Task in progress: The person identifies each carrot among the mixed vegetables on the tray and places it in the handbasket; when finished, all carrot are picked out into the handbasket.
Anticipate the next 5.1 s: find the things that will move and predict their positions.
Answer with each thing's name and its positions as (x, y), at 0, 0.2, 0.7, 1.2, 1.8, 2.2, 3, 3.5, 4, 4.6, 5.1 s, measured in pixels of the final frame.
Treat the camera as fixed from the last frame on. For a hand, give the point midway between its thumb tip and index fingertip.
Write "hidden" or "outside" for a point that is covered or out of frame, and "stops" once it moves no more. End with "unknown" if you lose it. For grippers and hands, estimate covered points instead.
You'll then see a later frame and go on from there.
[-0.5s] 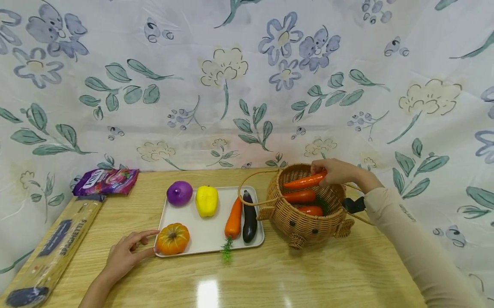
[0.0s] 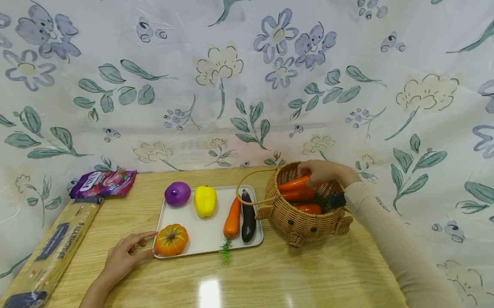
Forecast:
right hand: (301, 184) (299, 186) (293, 187) (289, 184) (284, 185) (284, 183) (225, 211) (220, 223) (217, 226) (221, 227) (229, 225)

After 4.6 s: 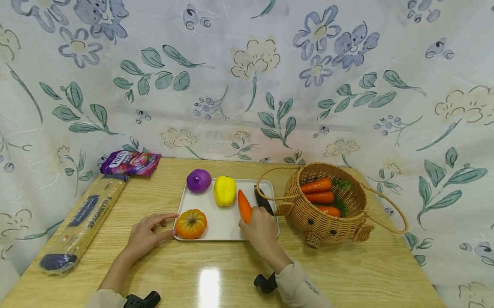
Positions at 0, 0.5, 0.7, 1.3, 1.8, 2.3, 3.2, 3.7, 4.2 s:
orange carrot with green top: (245, 209) (253, 213) (251, 216) (251, 216) (257, 215) (272, 206) (320, 180) (331, 182) (325, 192)
right hand: (242, 219) (251, 218) (250, 220) (254, 218) (260, 215) (277, 206) (324, 182) (338, 182) (328, 188)

